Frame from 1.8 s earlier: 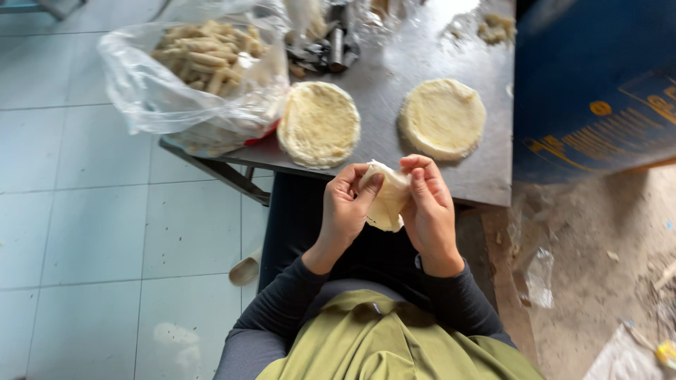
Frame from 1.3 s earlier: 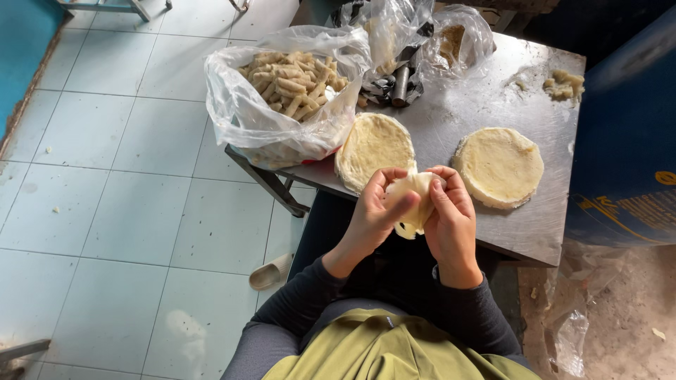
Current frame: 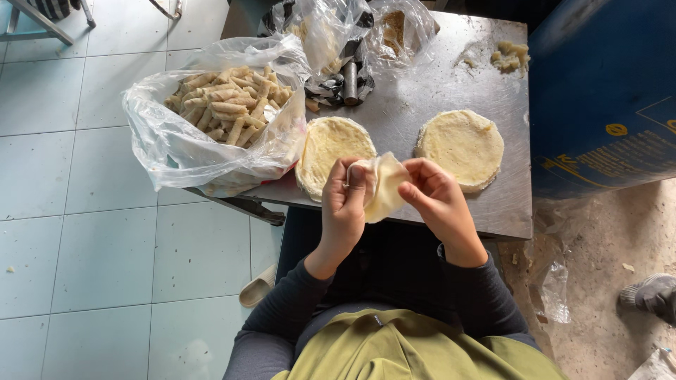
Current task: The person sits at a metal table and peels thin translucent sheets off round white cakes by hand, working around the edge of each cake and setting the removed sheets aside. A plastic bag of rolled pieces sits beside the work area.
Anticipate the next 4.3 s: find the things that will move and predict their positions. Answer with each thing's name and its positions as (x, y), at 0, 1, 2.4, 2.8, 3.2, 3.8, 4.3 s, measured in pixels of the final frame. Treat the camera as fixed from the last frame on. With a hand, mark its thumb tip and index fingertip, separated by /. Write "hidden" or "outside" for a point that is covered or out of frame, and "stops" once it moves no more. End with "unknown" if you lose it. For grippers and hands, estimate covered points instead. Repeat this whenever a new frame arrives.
thin translucent round sheet: (389, 186) (546, 157) (463, 164) (463, 164) (463, 164) hidden hidden
thin translucent round sheet: (365, 182) (434, 168) (380, 122) (473, 118) (484, 109) (465, 146) (462, 147)
left hand: (361, 170)/(370, 170) (483, 168)/(499, 81) (460, 119)/(438, 109) (472, 100)/(469, 88) (459, 129)/(454, 131) (434, 173)/(437, 177) (404, 139)/(394, 120)
right hand: (398, 186)/(397, 175) (558, 104)/(552, 113) (465, 127)/(485, 103) (505, 109)/(498, 105) (493, 149)/(493, 141) (491, 184)/(478, 180) (508, 188)/(490, 176)

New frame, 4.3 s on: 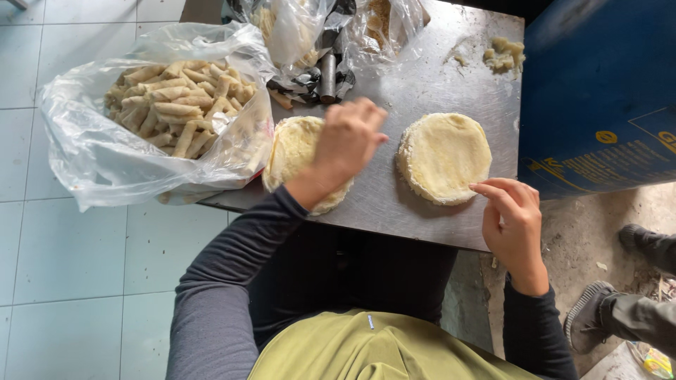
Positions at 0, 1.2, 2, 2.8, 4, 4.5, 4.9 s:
round white cake of layered sheets: (298, 158) (338, 178) (364, 190) (384, 184) (362, 183) stops
left hand: (387, 140)/(378, 118) (310, 182)/(326, 163) (372, 203)/(372, 197) (378, 208)/(377, 192) (370, 216)/(367, 206) (367, 214)/(364, 203) (365, 211)/(363, 199)
right hand: (492, 199)/(474, 186) (361, 204)/(357, 175) (396, 218)/(395, 208) (399, 203)/(392, 203) (386, 215)/(383, 210) stops

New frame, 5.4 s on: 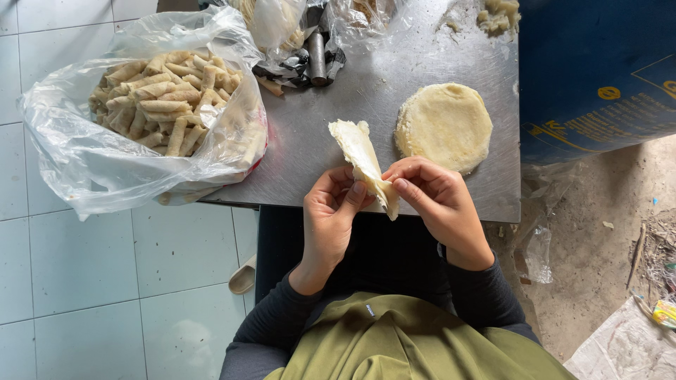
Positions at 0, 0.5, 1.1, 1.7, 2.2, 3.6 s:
round white cake of layered sheets: (362, 164) (356, 150) (346, 149) (359, 157) (355, 157) (326, 163)
left hand: (361, 183)/(363, 170) (358, 179)/(344, 157) (372, 189)/(345, 156) (364, 187)/(354, 155) (361, 190)/(353, 158) (268, 180)/(295, 158)
right hand: (398, 183)/(389, 182) (383, 202)/(385, 185) (381, 181)/(378, 175) (393, 151)/(386, 149) (374, 152)/(374, 148) (487, 88)/(459, 89)

